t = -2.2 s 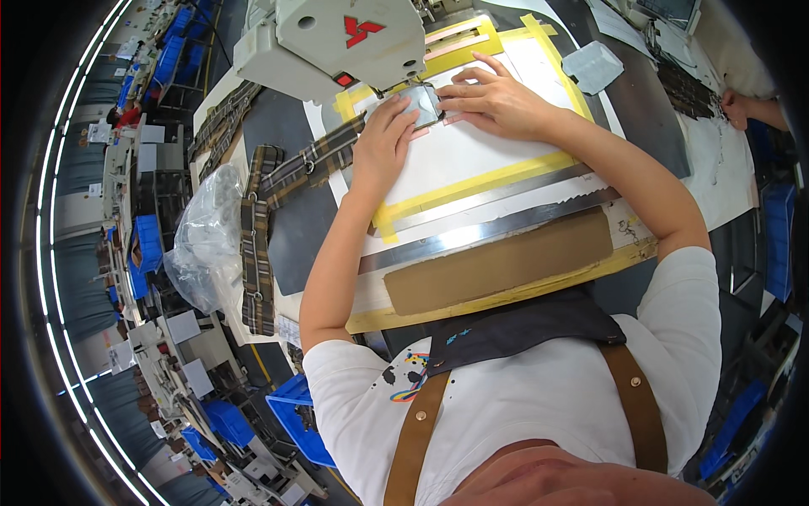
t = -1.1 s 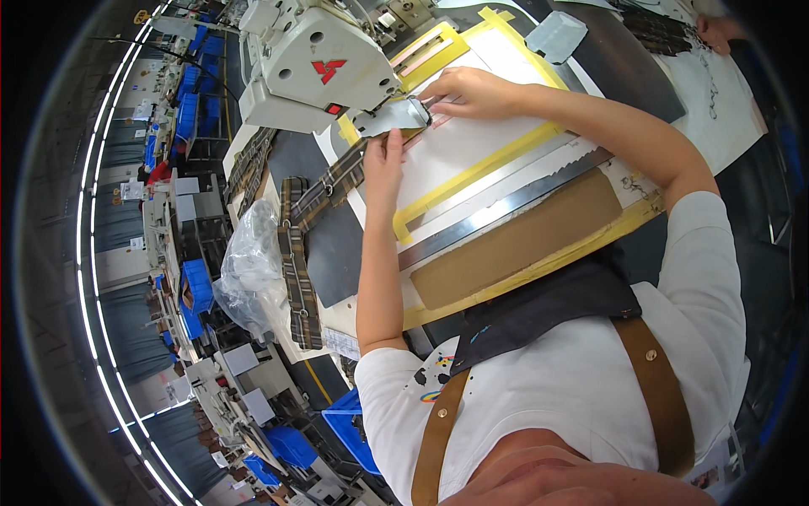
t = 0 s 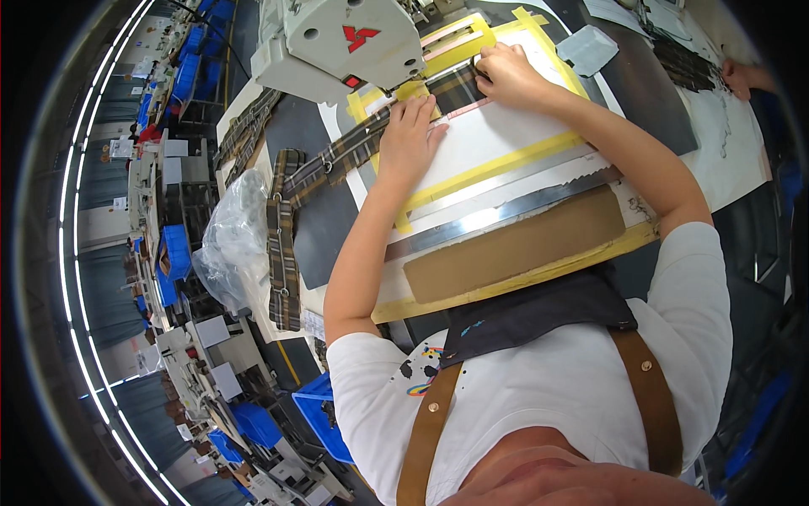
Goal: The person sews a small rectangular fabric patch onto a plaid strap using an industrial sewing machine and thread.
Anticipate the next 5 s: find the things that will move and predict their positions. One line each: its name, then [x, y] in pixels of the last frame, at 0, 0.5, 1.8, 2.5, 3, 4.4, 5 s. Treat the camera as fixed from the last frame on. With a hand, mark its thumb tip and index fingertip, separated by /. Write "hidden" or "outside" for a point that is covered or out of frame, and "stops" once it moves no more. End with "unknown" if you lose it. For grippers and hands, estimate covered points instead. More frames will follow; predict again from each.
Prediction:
left hand: [444, 128]/[436, 99] [450, 128]/[437, 100] [443, 124]/[442, 100] [447, 130]/[448, 104] [450, 131]/[449, 103] [456, 133]/[454, 107] [459, 135]/[453, 112]
right hand: [482, 80]/[487, 80] [486, 81]/[490, 78] [488, 69]/[477, 71] [494, 73]/[479, 65] [494, 71]/[467, 58] [529, 77]/[497, 85] [471, 98]/[435, 87]

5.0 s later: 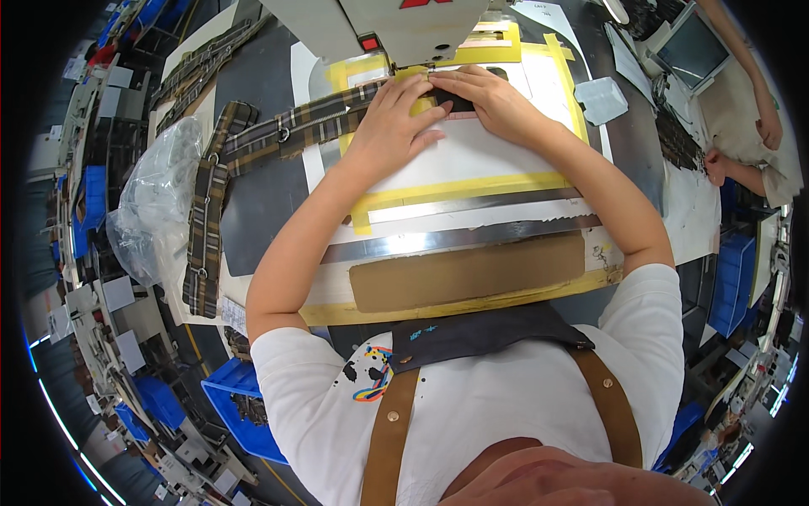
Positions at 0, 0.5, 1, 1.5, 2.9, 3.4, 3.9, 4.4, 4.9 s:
left hand: [443, 136]/[444, 111] [434, 133]/[441, 103] [420, 126]/[442, 109] [421, 123]/[443, 108] [424, 124]/[425, 96] [422, 121]/[421, 96] [422, 121]/[422, 96] [419, 113]/[420, 88] [412, 106]/[418, 85]
right hand: [468, 101]/[435, 78] [478, 101]/[442, 86] [484, 112]/[458, 91] [490, 103]/[459, 84] [477, 130]/[448, 104] unknown

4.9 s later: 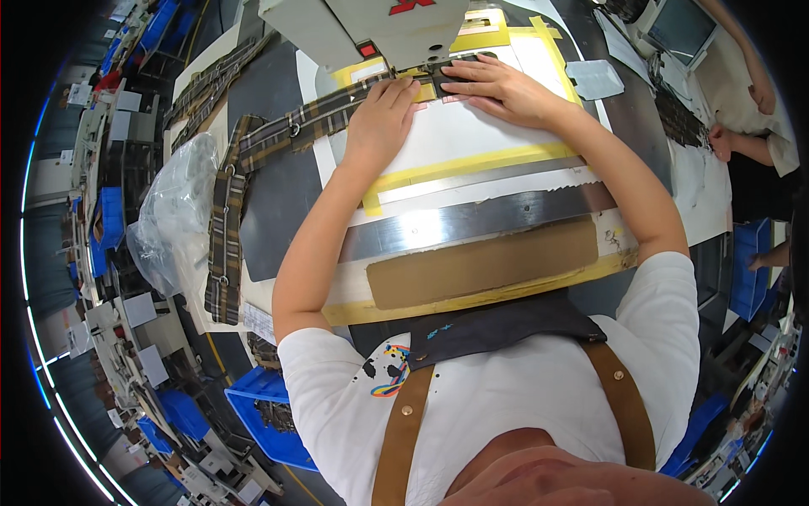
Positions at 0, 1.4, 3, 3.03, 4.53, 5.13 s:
plaid strap with metal rings: [321, 118] [320, 101] [328, 108] stops
yellow slotted template flap: [477, 27] [477, 27] [477, 27] [477, 27] [482, 65] [479, 66]
left hand: [417, 106]/[419, 85] [399, 89]/[407, 72] [413, 103]/[419, 77] [414, 104]/[421, 78] [412, 108]/[415, 80] [412, 107]/[414, 82]
right hand: [473, 98]/[448, 87] [461, 78]/[438, 69] [474, 91]/[451, 80] [475, 92]/[452, 81] [473, 97]/[467, 69] [483, 93]/[476, 73]

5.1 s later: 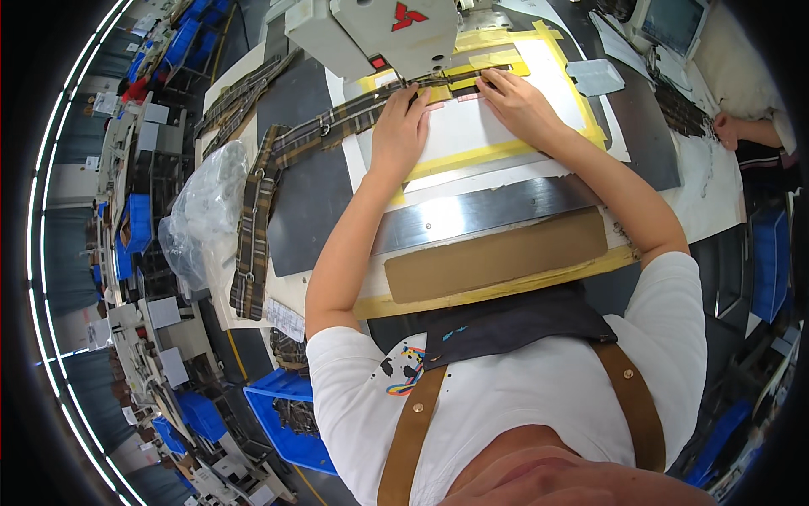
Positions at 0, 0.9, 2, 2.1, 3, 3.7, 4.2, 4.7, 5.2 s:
plaid strap with metal rings: [346, 119] [346, 120] [345, 123] [344, 123] [343, 122] [341, 121] [341, 121] [307, 137] [309, 138]
small fabric patch with metal ring: hidden hidden hidden hidden hidden [476, 168] [378, 109] [356, 111] [363, 107]
left hand: [426, 114]/[427, 91] [423, 119]/[423, 96] [411, 125]/[413, 101] [408, 126]/[412, 102] [411, 125]/[413, 100] [471, 168]/[473, 179] [376, 112]/[389, 110] [356, 109]/[356, 97] [373, 111]/[365, 101]
right hand: [491, 99]/[483, 80] [492, 101]/[482, 81] [487, 108]/[475, 86] [487, 110]/[478, 91] [702, 187]/[708, 189] [482, 155]/[477, 151] [507, 117]/[488, 101] [402, 115]/[388, 96] [408, 107]/[395, 91]

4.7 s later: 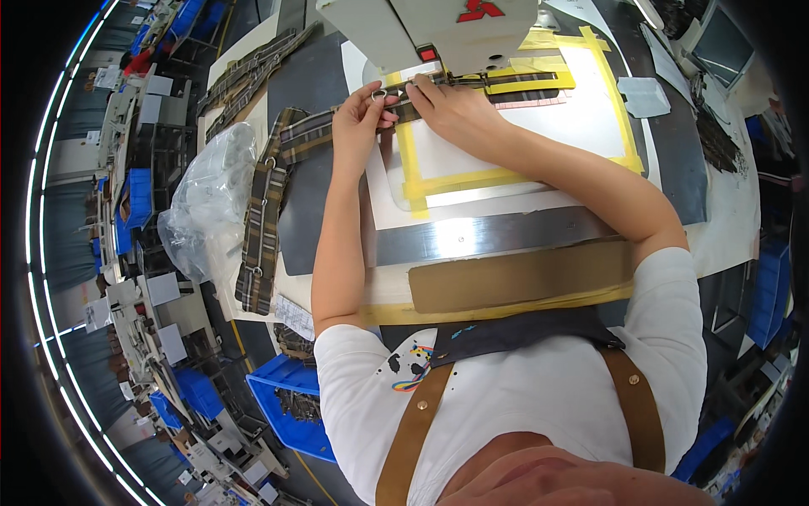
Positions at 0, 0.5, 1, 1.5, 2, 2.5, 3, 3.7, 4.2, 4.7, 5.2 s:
plaid strap with metal rings: [326, 128] [327, 127] [332, 123] [348, 122] [359, 117] [364, 117] [367, 114] [373, 113] [363, 116] [366, 115] [372, 113]
small fabric patch with metal ring: [380, 97] [389, 94] [396, 91] [395, 97] [417, 97] [439, 91] [458, 80] [469, 83] [461, 82] [473, 82] [479, 82]
left hand: [381, 96]/[381, 81] [399, 99]/[391, 88] [407, 95]/[394, 87] [419, 94]/[410, 85] [437, 94]/[430, 84] [459, 96]/[441, 81] [462, 87]/[444, 72] [472, 88]/[445, 76] [468, 87]/[445, 73] [472, 90]/[450, 74] [480, 92]/[450, 77]
right hand: [433, 108]/[420, 85] [439, 98]/[427, 79] [437, 99]/[425, 78] [434, 117]/[411, 89] [452, 124]/[431, 95] [498, 116]/[485, 84] [523, 83]/[510, 68] [510, 98]/[494, 88] [534, 76]/[526, 59] [520, 89]/[497, 80] [532, 90]/[510, 76]

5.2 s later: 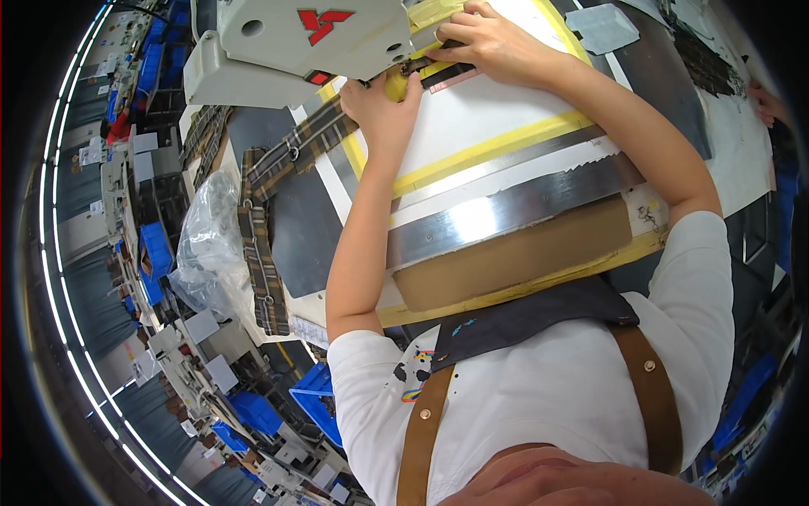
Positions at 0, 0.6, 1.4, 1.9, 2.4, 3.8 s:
left hand: [419, 76]/[387, 69] [413, 80]/[393, 66] [411, 90]/[392, 73] [426, 110]/[411, 78] [434, 110]/[414, 70] [444, 106]/[418, 70]
right hand: [467, 58]/[439, 51] [461, 58]/[432, 57] [462, 56]/[438, 54] [470, 55]/[438, 57] [462, 61]/[440, 59] [476, 36]/[469, 34]

